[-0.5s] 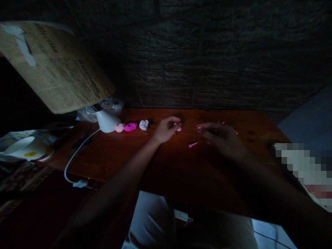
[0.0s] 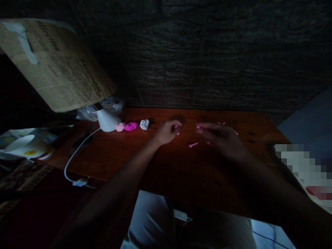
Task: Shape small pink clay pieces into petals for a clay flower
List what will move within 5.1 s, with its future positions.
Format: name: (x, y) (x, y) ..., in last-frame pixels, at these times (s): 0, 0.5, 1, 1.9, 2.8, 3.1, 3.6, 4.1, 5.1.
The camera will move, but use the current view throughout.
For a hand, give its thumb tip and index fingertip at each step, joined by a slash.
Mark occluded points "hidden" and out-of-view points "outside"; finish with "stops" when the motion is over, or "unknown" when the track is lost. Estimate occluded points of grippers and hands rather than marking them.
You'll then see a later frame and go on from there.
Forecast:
left hand: (179, 128)/(182, 129) (178, 126)/(182, 124) (193, 131)/(197, 124) (198, 133)/(200, 131) (195, 129)/(196, 131) (196, 131)/(197, 131) (198, 135)/(200, 133) (200, 138)/(200, 134) (198, 131)/(200, 133)
right hand: (197, 130)/(194, 128) (197, 130)/(193, 130) (195, 131)/(194, 134) (200, 131)/(200, 125) (199, 130)/(198, 126) stops

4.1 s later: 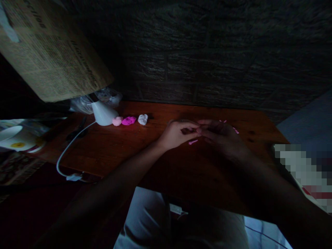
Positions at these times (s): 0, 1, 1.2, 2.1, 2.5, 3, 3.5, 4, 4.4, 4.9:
left hand: (200, 135)/(201, 131) (199, 128)/(202, 130) (199, 129)/(200, 128) (200, 131)/(201, 132) (200, 131)/(200, 133) (200, 130)/(200, 130) (198, 127)/(198, 128) stops
right hand: (197, 131)/(196, 124) (200, 125)/(198, 122) (200, 126)/(198, 123) (199, 127)/(197, 124) (199, 127)/(196, 125) (199, 126)/(197, 124) (198, 128)/(195, 125) (199, 127)/(196, 123) (198, 127)/(195, 127) (196, 127)/(196, 129)

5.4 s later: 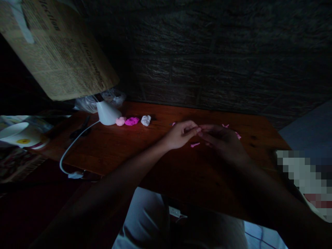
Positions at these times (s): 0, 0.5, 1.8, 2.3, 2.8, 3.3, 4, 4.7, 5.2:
left hand: (201, 130)/(199, 135) (194, 116)/(192, 123) (196, 118)/(193, 124) (196, 118)/(193, 125) (198, 123)/(195, 128) (197, 122)/(195, 127) (201, 124)/(198, 129) (205, 129)/(205, 131) (203, 127)/(202, 128)
right hand: (198, 133)/(197, 129) (201, 129)/(200, 129) (199, 132)/(198, 136) (199, 131)/(198, 135) (201, 130)/(198, 130) (199, 131)/(199, 131) (201, 129)/(200, 133) (205, 127)/(203, 129) (202, 128)/(199, 133)

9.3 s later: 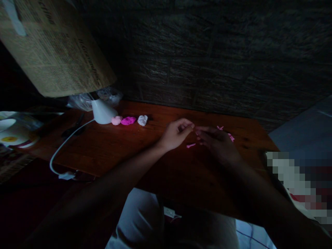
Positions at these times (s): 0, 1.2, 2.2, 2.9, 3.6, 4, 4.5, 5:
left hand: (194, 126)/(194, 129) (199, 132)/(199, 135) (198, 129)/(197, 131) (199, 130)/(197, 133) (196, 127)/(196, 131) (196, 129)/(196, 135) (196, 128)/(197, 133) (189, 144)/(200, 150)
right hand: (196, 131)/(195, 130) (195, 134)/(207, 136) (195, 134)/(193, 135) (194, 134)/(194, 136) (195, 133)/(194, 136) (195, 132)/(192, 134) (197, 130)/(195, 132) (201, 127)/(200, 132)

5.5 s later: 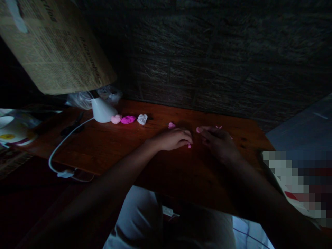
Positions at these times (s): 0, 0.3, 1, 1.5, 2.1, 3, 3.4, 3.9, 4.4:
pink clay flower bud with stem: (189, 145) (188, 146) (196, 134) (197, 133) (197, 131) (197, 130) (197, 130) stops
left hand: (190, 144)/(193, 149) (187, 145)/(191, 148) (197, 138)/(196, 136) (197, 138)/(195, 133) (196, 136)/(196, 132) (195, 132)/(197, 130) (196, 132)/(196, 130) (197, 130)/(195, 127) (197, 130)/(195, 126)
right hand: (197, 129)/(196, 132) (199, 128)/(199, 126) (203, 127)/(206, 121) (200, 128)/(202, 124) (199, 130)/(202, 126) stops

